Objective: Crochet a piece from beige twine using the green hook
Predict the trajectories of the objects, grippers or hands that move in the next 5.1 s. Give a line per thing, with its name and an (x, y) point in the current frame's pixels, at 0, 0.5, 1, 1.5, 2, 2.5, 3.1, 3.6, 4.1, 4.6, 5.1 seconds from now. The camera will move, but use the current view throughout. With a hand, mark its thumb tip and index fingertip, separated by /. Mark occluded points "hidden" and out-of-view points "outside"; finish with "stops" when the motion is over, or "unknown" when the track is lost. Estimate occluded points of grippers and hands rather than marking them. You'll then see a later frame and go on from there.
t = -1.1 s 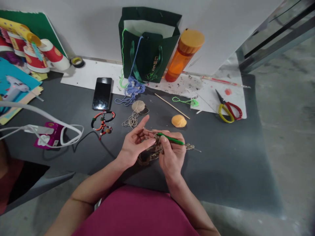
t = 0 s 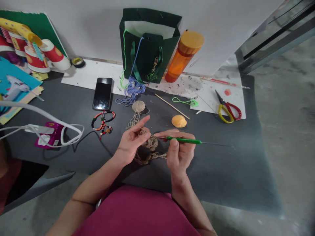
green crochet hook: (184, 140) (169, 147) (181, 133) (175, 142) (170, 146) (179, 142) (183, 133) (165, 148) (183, 137) (167, 145) (181, 135)
left hand: (152, 133)/(150, 118) (154, 136)/(156, 121) (152, 136)/(154, 123) (158, 144)/(154, 119) (156, 141)/(150, 116) (155, 140)/(153, 118) (152, 140)/(155, 123) (156, 138)/(153, 119) (154, 137)/(153, 119) (156, 138)/(148, 116) (153, 135)/(153, 120)
right hand: (171, 139)/(168, 138) (157, 141)/(157, 138) (173, 133)/(171, 133) (163, 139)/(164, 138) (158, 141)/(158, 139) (167, 140)/(167, 138) (176, 134)/(171, 134) (156, 141)/(156, 139) (173, 136)/(170, 135) (158, 139)/(158, 137) (172, 135)/(170, 135)

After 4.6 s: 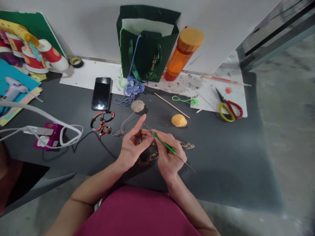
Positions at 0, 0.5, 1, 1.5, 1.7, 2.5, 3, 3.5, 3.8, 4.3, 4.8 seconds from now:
green crochet hook: (166, 145) (181, 134) (163, 148) (175, 131) (176, 137) (175, 142) (182, 135) (164, 148) (179, 141) (178, 132) (182, 135)
beige twine crochet piece: (150, 154) (150, 149) (148, 155) (153, 149) (155, 149) (153, 149) (153, 149) (151, 153) (152, 150) (150, 151) (149, 151)
left hand: (155, 138)/(147, 116) (151, 135)/(152, 120) (153, 137)/(151, 117) (154, 139)/(154, 122) (156, 141)/(155, 123) (154, 139)/(153, 122) (153, 138)/(153, 126) (155, 137)/(152, 122) (153, 138)/(153, 122) (153, 140)/(155, 131) (152, 139)/(153, 130)
right hand: (157, 139)/(157, 137) (172, 135)/(169, 135) (155, 141)/(152, 139) (169, 132)/(166, 132) (165, 135)/(164, 135) (164, 140)/(165, 138) (176, 134)/(171, 135) (155, 142)/(154, 139) (167, 139)/(165, 137) (174, 132)/(169, 135) (175, 135)/(171, 136)

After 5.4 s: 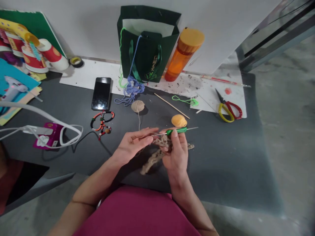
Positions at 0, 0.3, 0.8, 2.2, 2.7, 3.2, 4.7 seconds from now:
green crochet hook: (176, 131) (180, 129) (196, 131) (167, 130) (154, 139) (167, 137) (203, 138)
beige twine crochet piece: (158, 150) (162, 156) (166, 154) (158, 160) (155, 164) (158, 162) (170, 165)
left hand: (155, 138)/(158, 133) (135, 120)/(143, 127) (114, 110)/(125, 113) (139, 136)/(137, 145) (142, 139)/(139, 146) (137, 127)/(138, 144) (112, 122)/(116, 109)
right hand: (171, 129)/(168, 132) (178, 126)/(175, 134) (194, 127)/(190, 134) (161, 129)/(159, 128) (147, 140)/(146, 142) (161, 136)/(159, 139) (205, 140)/(201, 142)

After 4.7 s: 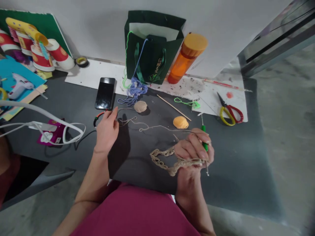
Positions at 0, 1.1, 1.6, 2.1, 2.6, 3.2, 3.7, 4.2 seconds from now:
green crochet hook: (205, 139) (174, 136) (162, 140) (174, 131) (173, 129) (170, 132) (169, 134) (170, 137)
beige twine crochet piece: (172, 165) (166, 159) (164, 161) (161, 155) stops
left hand: (114, 121)/(119, 108) (122, 126)/(131, 111) (150, 136)/(153, 136) (139, 127)/(144, 111) (111, 114)/(140, 115) (158, 141)/(156, 119) stops
right hand: (207, 140)/(203, 143) (173, 136)/(171, 139) (157, 139)/(153, 140) (170, 129)/(168, 129) (170, 128)/(167, 129) (164, 131)/(162, 130) (160, 134)/(160, 132) (160, 136)/(158, 135)

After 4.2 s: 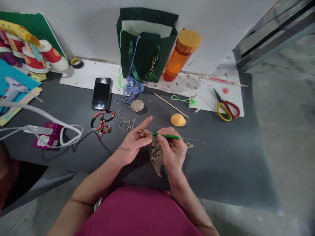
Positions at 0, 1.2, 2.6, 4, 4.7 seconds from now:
green crochet hook: (167, 136) (172, 131) (171, 137) (173, 137) (174, 140)
beige twine crochet piece: (157, 154) (150, 156) (150, 149) stops
right hand: (157, 134)/(155, 134) (165, 132)/(164, 132) (160, 137)/(161, 136) (165, 136)/(165, 136) (161, 138)/(164, 137)

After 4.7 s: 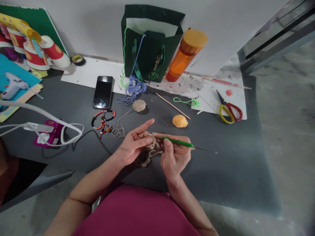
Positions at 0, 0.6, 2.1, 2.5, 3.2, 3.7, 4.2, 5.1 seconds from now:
green crochet hook: (177, 142) (172, 138) (175, 134) (171, 145) (178, 133) (165, 149) (179, 132) (181, 134)
right hand: (164, 139)/(167, 138) (162, 137)/(162, 136) (169, 134)/(167, 134) (161, 140)/(160, 140) (172, 133)/(168, 135) (155, 142)/(155, 141) (174, 133)/(169, 135) (175, 134)/(171, 135)

